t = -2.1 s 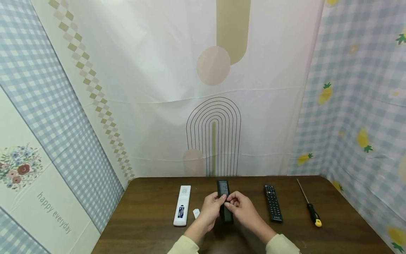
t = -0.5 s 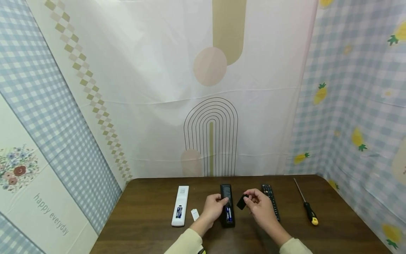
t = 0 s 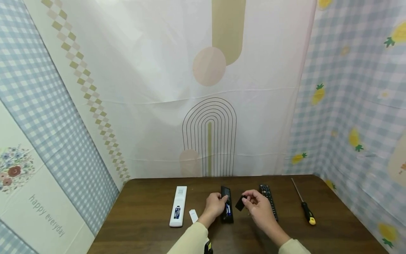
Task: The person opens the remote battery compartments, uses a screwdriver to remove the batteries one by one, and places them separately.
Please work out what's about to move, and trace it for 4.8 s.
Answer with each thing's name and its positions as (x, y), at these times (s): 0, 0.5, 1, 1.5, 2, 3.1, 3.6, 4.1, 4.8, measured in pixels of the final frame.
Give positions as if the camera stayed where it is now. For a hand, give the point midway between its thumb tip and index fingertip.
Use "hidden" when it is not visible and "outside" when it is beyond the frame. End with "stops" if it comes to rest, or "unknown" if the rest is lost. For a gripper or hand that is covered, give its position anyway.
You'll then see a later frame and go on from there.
narrow black battery cover: (241, 203) (239, 203) (240, 203) (240, 203) (241, 205) (244, 203) (242, 215) stops
left hand: (227, 198) (224, 195) (225, 194) (224, 194) (224, 197) (217, 206) (216, 207) stops
right hand: (244, 197) (242, 197) (243, 197) (243, 198) (244, 199) (247, 206) (243, 219) (242, 221) (240, 220)

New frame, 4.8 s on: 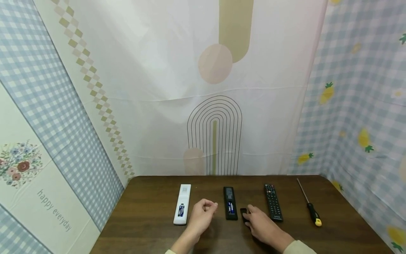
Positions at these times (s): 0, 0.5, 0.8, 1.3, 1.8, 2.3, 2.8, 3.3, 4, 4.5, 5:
left hand: (218, 204) (218, 203) (217, 203) (216, 202) (215, 202) (213, 202) (222, 205) (258, 202) (277, 199) (276, 201) (273, 199)
right hand: (244, 220) (245, 219) (245, 219) (245, 219) (251, 215) (268, 216) (275, 220) (282, 220) (287, 219) stops

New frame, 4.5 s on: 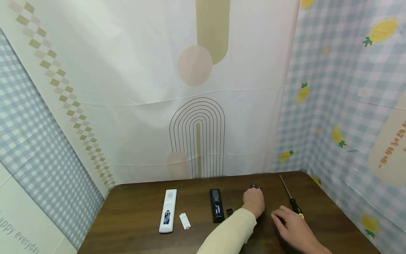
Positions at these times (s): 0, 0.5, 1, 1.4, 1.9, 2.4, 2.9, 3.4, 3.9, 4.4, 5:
black remote with white label: (258, 200) (256, 198) (242, 203) (228, 212) (223, 214) (223, 216) (225, 219) (226, 222) (226, 224) (225, 221) (221, 219)
black battery cover with white dot: hidden hidden (244, 219) (232, 227) (229, 229) (229, 233) (230, 237) (230, 240) (230, 241) (230, 237) (246, 225)
left hand: (261, 200) (259, 197) (244, 198) (229, 204) (226, 207) (226, 210) (229, 212) (231, 214) (231, 215) (229, 214) (224, 212)
right hand: (271, 217) (273, 216) (273, 216) (266, 219) (237, 225) (227, 225) (227, 226) (230, 226) (228, 225) (228, 223) (243, 214)

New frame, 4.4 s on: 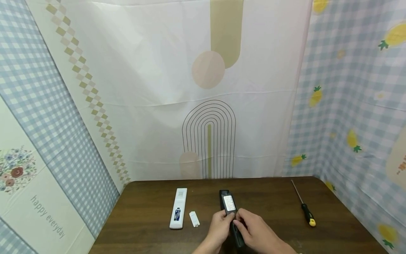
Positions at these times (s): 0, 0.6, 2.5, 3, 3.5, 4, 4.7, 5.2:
black remote with white label: (233, 220) (229, 219) hidden (262, 207) stops
black battery cover with white dot: (238, 236) (254, 225) (278, 216) (275, 216) (274, 215) (276, 212) (277, 209) (277, 209)
right hand: (236, 222) (252, 214) (278, 206) (276, 206) (274, 205) (275, 204) (277, 204) (279, 212)

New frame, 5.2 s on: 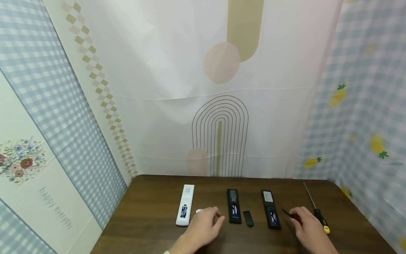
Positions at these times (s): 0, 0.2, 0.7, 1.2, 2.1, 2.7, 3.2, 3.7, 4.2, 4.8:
black battery cover with white dot: (289, 214) (287, 217) (293, 222) (289, 223) (288, 216) stops
left hand: (225, 217) (214, 215) (208, 218) (207, 220) (204, 222) (202, 221) (198, 219) (194, 219) (191, 217) (186, 204)
right hand: (290, 217) (291, 220) (296, 228) (293, 229) (288, 223) (286, 222) (285, 217) (286, 221) (289, 221) (292, 222)

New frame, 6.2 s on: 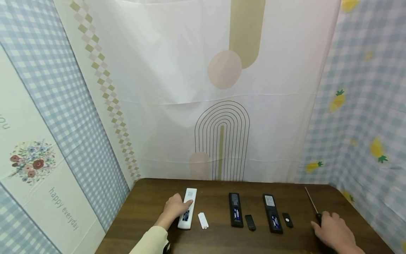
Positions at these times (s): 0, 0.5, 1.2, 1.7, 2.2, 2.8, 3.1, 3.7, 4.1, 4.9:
black and yellow screwdriver: (318, 214) (307, 208) (292, 199) (266, 200) (248, 205) (246, 206) (245, 209) (245, 212) (245, 213) (252, 209)
left hand: (188, 202) (186, 202) (192, 200) (201, 200) (215, 185) (211, 188) (210, 191) (209, 195) (208, 196) (199, 192)

